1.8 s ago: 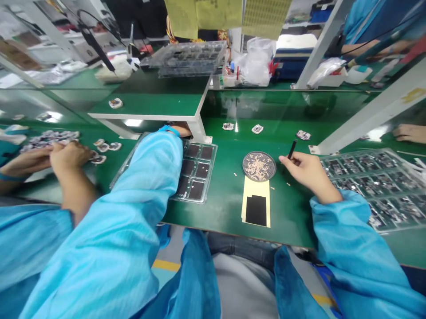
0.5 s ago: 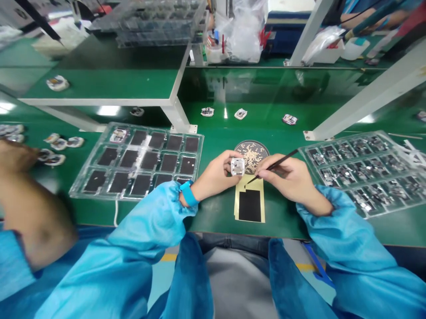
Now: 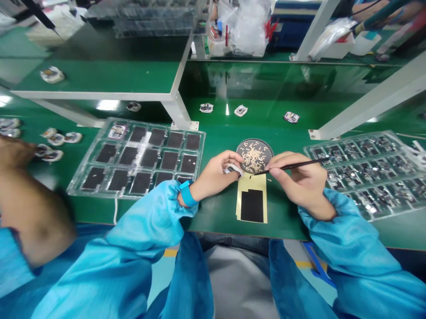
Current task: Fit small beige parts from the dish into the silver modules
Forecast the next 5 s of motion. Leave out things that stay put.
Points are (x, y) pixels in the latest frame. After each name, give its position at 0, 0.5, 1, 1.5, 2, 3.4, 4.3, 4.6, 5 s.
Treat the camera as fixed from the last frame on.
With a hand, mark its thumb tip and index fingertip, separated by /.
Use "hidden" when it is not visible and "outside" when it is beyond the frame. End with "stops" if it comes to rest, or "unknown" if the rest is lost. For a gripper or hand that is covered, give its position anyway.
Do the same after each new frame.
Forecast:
black tweezers: (290, 166) (298, 168) (284, 172) (282, 174) (283, 173) (348, 149) (270, 158) (266, 157) (273, 161)
silver module with white frame: (234, 168) (242, 172) (243, 174) (243, 174) (243, 172) (238, 175) (241, 168) (240, 162) (244, 162)
small circuit board: hidden hidden hidden hidden hidden (338, 155) (254, 166) (245, 162) (247, 163)
left hand: (242, 175)/(243, 162) (246, 171)/(246, 163) (247, 170)/(243, 164) (247, 171)/(243, 164) (246, 168)/(243, 163) (249, 179)/(248, 168) (239, 163)/(244, 160) (237, 167)/(244, 152) (243, 163)/(244, 151)
right hand: (271, 171)/(273, 169) (279, 171)/(281, 169) (263, 174)/(263, 172) (261, 175)/(261, 174) (261, 176)/(260, 173) (336, 154)/(343, 155) (253, 170)/(257, 166) (251, 166)/(255, 175) (253, 166)/(259, 173)

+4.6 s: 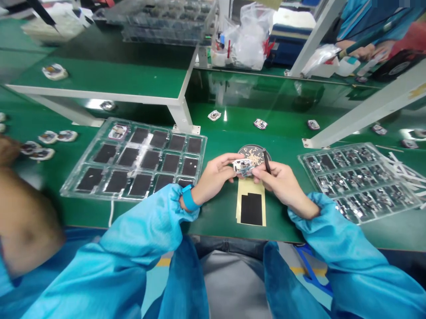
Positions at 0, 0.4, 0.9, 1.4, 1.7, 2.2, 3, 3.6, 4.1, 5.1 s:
black tweezers: (267, 162) (272, 166) (276, 163) (268, 164) (267, 163) (271, 165) (266, 166) (265, 166) (264, 165) (257, 172)
silver module with white frame: (242, 167) (247, 167) (248, 165) (247, 168) (247, 168) (250, 168) (249, 167) (252, 171) (251, 172) (242, 170)
left hand: (239, 171)/(245, 158) (245, 168)/(246, 157) (246, 168)/(245, 155) (244, 175)/(248, 159) (249, 177)/(249, 160) (251, 176)/(249, 159) (251, 175)/(247, 161) (251, 176)/(251, 166) (248, 175)/(250, 167) (241, 173)/(247, 168)
right hand: (253, 171)/(256, 179) (254, 171)/(259, 177) (258, 167)/(260, 175) (254, 169)/(257, 180) (254, 168)/(257, 180) (252, 171)/(257, 164) (248, 170)/(250, 164) (245, 170)/(248, 170) (245, 170)/(250, 173) (249, 174)/(247, 170)

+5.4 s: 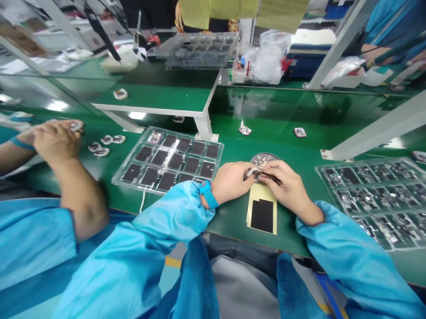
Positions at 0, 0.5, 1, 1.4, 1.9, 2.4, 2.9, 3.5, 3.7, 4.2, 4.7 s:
black tweezers: (268, 176) (281, 168) (284, 169) (302, 169) (277, 182) (275, 182) (281, 180) (290, 178) stops
silver module with white frame: (252, 173) (262, 124) stops
silver module with purple rim: (245, 130) (245, 130) (245, 130) (243, 129) (251, 139) (255, 182) stops
small circuit board: (252, 173) (262, 124) stops
left hand: (253, 175)/(257, 171) (249, 121)/(243, 116) (239, 120)/(234, 115) (249, 137)/(235, 126) (254, 142)/(245, 139) (260, 193)/(256, 176) (260, 192)/(256, 178) (258, 181)/(256, 176) stops
right hand: (263, 178)/(261, 174) (275, 168)/(273, 166) (277, 170)/(274, 168) (297, 161)/(288, 174) (269, 179)/(270, 180) (266, 184)/(268, 181) (272, 182)/(274, 180) stops

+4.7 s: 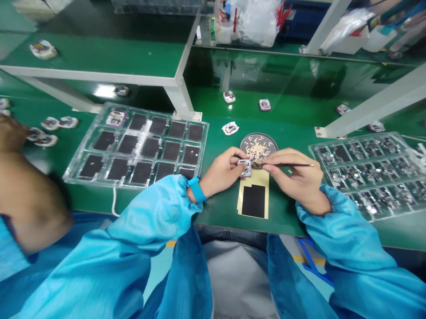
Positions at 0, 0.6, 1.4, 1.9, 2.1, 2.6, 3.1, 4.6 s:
black tweezers: (285, 165) (285, 160) (279, 150) (292, 166) (291, 167) (300, 164) hidden (273, 154)
silver module with purple rim: (245, 167) (245, 165) (249, 163) (252, 160) (252, 160) (250, 155) (253, 167) (251, 159)
left hand: (248, 165)/(247, 159) (247, 171)/(247, 159) (256, 166)/(253, 158) (252, 160)/(254, 151) (252, 159)/(254, 150) (251, 156)/(248, 145) (255, 162)/(250, 157) (250, 166)/(253, 149)
right hand: (264, 169)/(265, 164) (267, 166)/(270, 160) (286, 142)/(283, 145) (268, 171)/(275, 165) (265, 173)/(271, 167) (294, 161)/(287, 159) unknown

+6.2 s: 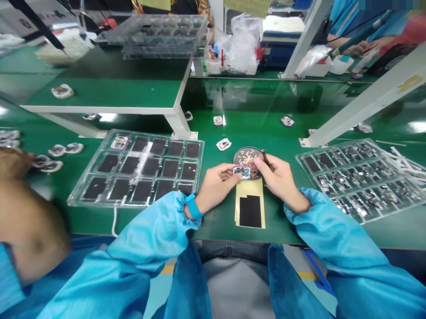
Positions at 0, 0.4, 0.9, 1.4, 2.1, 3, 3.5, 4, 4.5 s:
black tweezers: (267, 162) (257, 172) (262, 162) (283, 151) (261, 175) (277, 171) (272, 175) stops
silver module with purple rim: (242, 172) (241, 170) (249, 160) (200, 124) stops
silver module with purple rim: (218, 121) (218, 121) (218, 121) (222, 132) (227, 145) (233, 178) (233, 178) (233, 178) (232, 174)
small circuit board: (242, 172) (242, 170) (249, 160) (200, 124) stops
left hand: (244, 174)/(242, 169) (241, 175)/(244, 170) (242, 160)/(246, 155) unknown
right hand: (253, 160)/(252, 167) (245, 176)/(244, 173) (254, 165)/(253, 164) (274, 151)/(266, 155) (252, 184)/(255, 179) (261, 176)/(265, 173) (255, 180)/(256, 175) stops

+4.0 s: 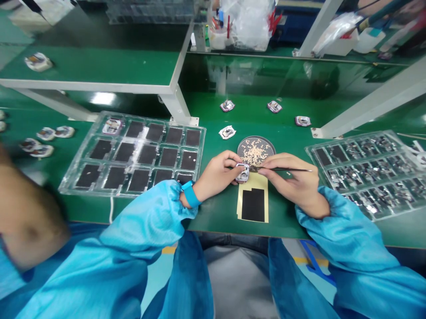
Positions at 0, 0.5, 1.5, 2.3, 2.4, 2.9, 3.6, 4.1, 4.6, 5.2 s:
black tweezers: (282, 169) (280, 167) (294, 171) (288, 168) (287, 168) (288, 169) (289, 168) (333, 151) (367, 174) (387, 166)
silver module with purple rim: (242, 173) (242, 169) (228, 166) (228, 167) (229, 167) (231, 169) (237, 177) (249, 174) (258, 184) (244, 183)
left hand: (247, 167)/(241, 164) (246, 171)/(241, 162) (245, 164)/(240, 156) (241, 164)/(242, 155) (241, 164)/(242, 154) (250, 168)/(245, 157) (255, 174)/(252, 164) (254, 176)/(246, 163) (257, 178)/(252, 174) (257, 173)/(253, 170)
right hand: (261, 173)/(264, 169) (261, 173)/(263, 169) (281, 176)/(285, 173) (270, 172)/(275, 170) (268, 173)/(273, 170) (273, 174)/(279, 171) (268, 171)/(272, 170) (333, 146)/(311, 147) (350, 173)/(362, 180) (352, 167)/(364, 161)

